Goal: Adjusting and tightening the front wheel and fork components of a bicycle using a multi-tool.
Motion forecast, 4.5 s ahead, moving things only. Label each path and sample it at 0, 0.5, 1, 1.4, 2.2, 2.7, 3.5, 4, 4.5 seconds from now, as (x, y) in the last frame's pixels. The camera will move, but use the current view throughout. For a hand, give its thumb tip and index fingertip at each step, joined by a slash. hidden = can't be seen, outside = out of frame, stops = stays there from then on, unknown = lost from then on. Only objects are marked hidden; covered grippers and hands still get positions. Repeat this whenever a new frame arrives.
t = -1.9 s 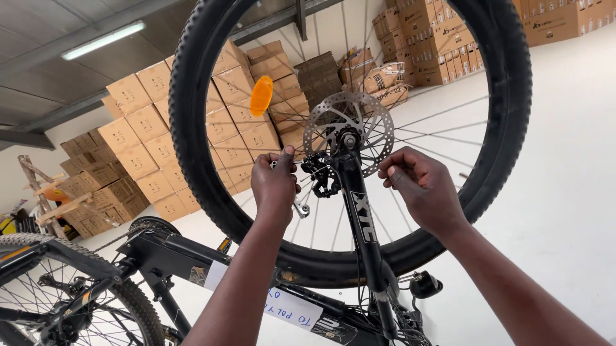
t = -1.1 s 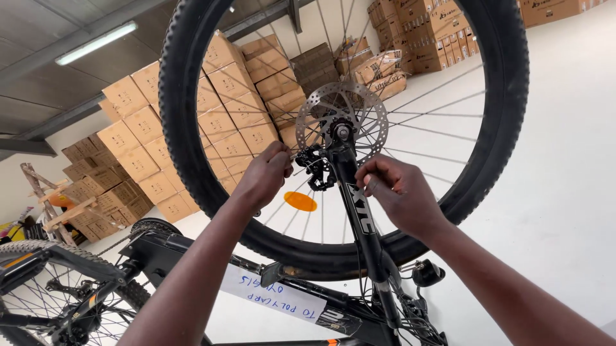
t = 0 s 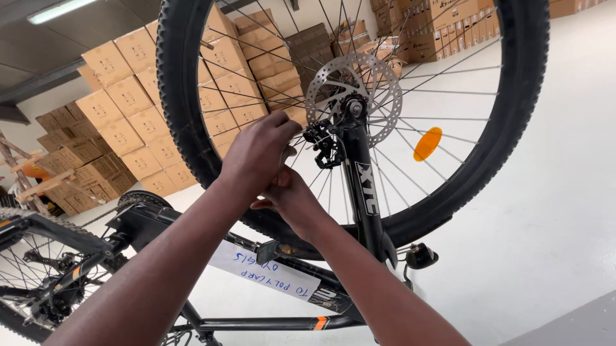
silver folding multi-tool: (285, 161) (275, 155) (274, 145) (280, 141) (275, 134) (262, 144) (258, 147) (257, 152) (250, 158)
left hand: (292, 150)/(293, 135) (275, 149)/(297, 134) (274, 151)/(279, 144) (271, 132)/(278, 130) (287, 134)/(279, 130) (294, 149)/(285, 126) (291, 139)/(300, 129) (292, 138)/(307, 127) (288, 147)/(303, 115)
right hand: (255, 188)/(248, 173) (249, 179)/(242, 168) (260, 167)/(255, 172) (342, 176)/(344, 173) (346, 174)/(352, 167) (344, 172)/(353, 166) (342, 177)/(348, 167) (340, 179)/(349, 169) (340, 178)/(352, 172)

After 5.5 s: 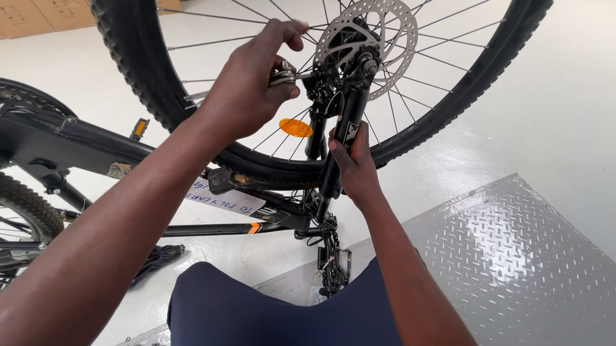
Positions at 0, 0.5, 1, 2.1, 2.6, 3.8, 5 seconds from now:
left hand: (294, 94)/(296, 50) (300, 95)/(266, 75) (290, 84)/(287, 71) (295, 90)/(296, 68) (280, 75)/(278, 66) (288, 86)/(271, 74) (286, 88)/(269, 73)

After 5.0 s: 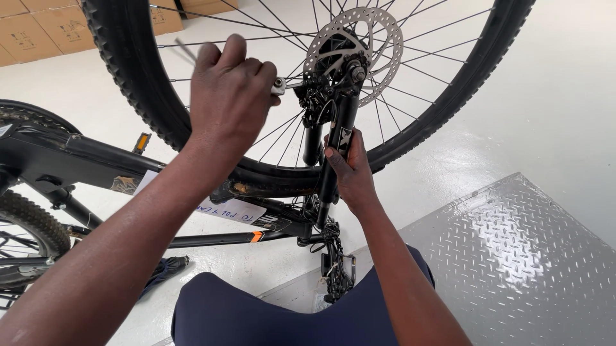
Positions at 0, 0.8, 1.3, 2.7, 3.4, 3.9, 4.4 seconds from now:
silver folding multi-tool: (273, 86) (278, 89) (271, 91) (270, 88) (253, 76) (272, 87) (274, 91)
left hand: (276, 97)/(258, 83) (282, 95)/(273, 66) (262, 98)/(260, 79) (267, 96)/(258, 92) (258, 81)/(263, 85) (259, 94)/(274, 77) (274, 96)/(269, 74)

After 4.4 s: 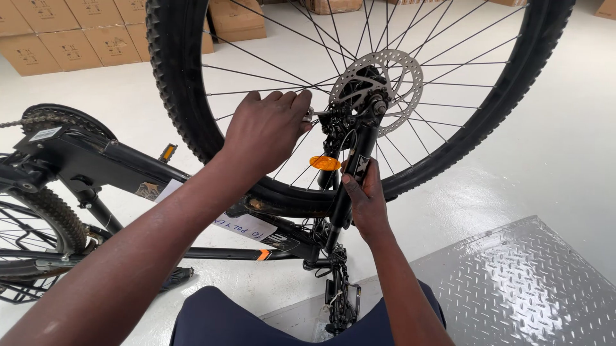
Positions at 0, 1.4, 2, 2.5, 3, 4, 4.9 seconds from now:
silver folding multi-tool: (304, 115) (292, 110) (301, 122) (301, 111) (301, 116) (295, 130) (297, 115)
left hand: (303, 120)/(301, 100) (299, 119)/(303, 111) (317, 124)/(308, 108) (313, 113)/(317, 100) (319, 117)/(324, 105) (310, 125)/(311, 107) (315, 106)/(311, 109)

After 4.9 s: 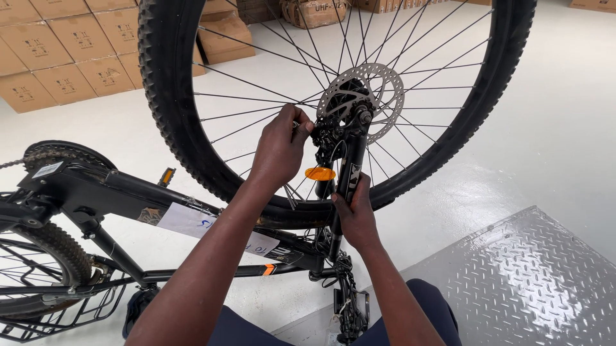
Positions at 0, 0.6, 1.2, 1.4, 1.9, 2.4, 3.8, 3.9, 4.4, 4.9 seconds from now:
silver folding multi-tool: (293, 133) (288, 159) (295, 157) (296, 157) (282, 160) (281, 135) (262, 140) (265, 140) (270, 139) (263, 137)
left hand: (309, 122)/(306, 125) (311, 137)/(304, 123) (312, 141)/(304, 122) (315, 141)/(304, 121) (300, 150)/(304, 115) (290, 140)/(286, 119) (245, 159)/(243, 131) (246, 155)/(236, 127) (248, 149)/(240, 145) (241, 142)/(236, 137)
right hand: (336, 189)/(348, 175) (277, 202)/(284, 182) (281, 173)/(276, 164) (278, 173)/(284, 154) (265, 172)/(268, 159) (258, 141)/(262, 135) (293, 100)/(289, 126) (296, 104)/(290, 127) (289, 102)/(281, 124) (290, 118)/(284, 112)

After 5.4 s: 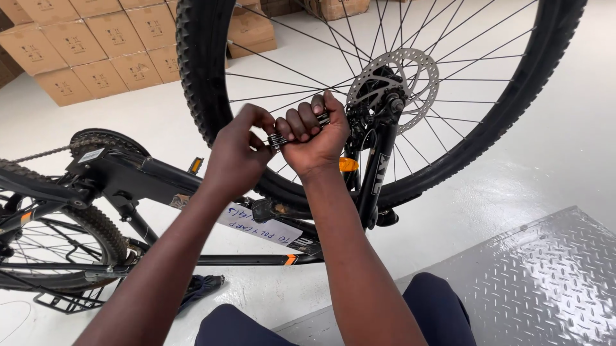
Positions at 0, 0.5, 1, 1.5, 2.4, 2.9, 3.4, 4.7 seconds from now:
left hand: (271, 144)/(271, 130) (285, 139)/(274, 130) (282, 156)/(277, 139) (278, 125)/(271, 126) (285, 129)/(281, 138) (279, 142)/(274, 134) (279, 143)/(271, 135) (279, 135)/(275, 129)
right hand: (328, 91)/(320, 113) (328, 98)/(316, 92) (322, 107)/(322, 111) (328, 92)/(319, 109) (322, 91)/(315, 111) (337, 97)/(321, 110) (322, 97)/(324, 115) (345, 96)/(320, 110)

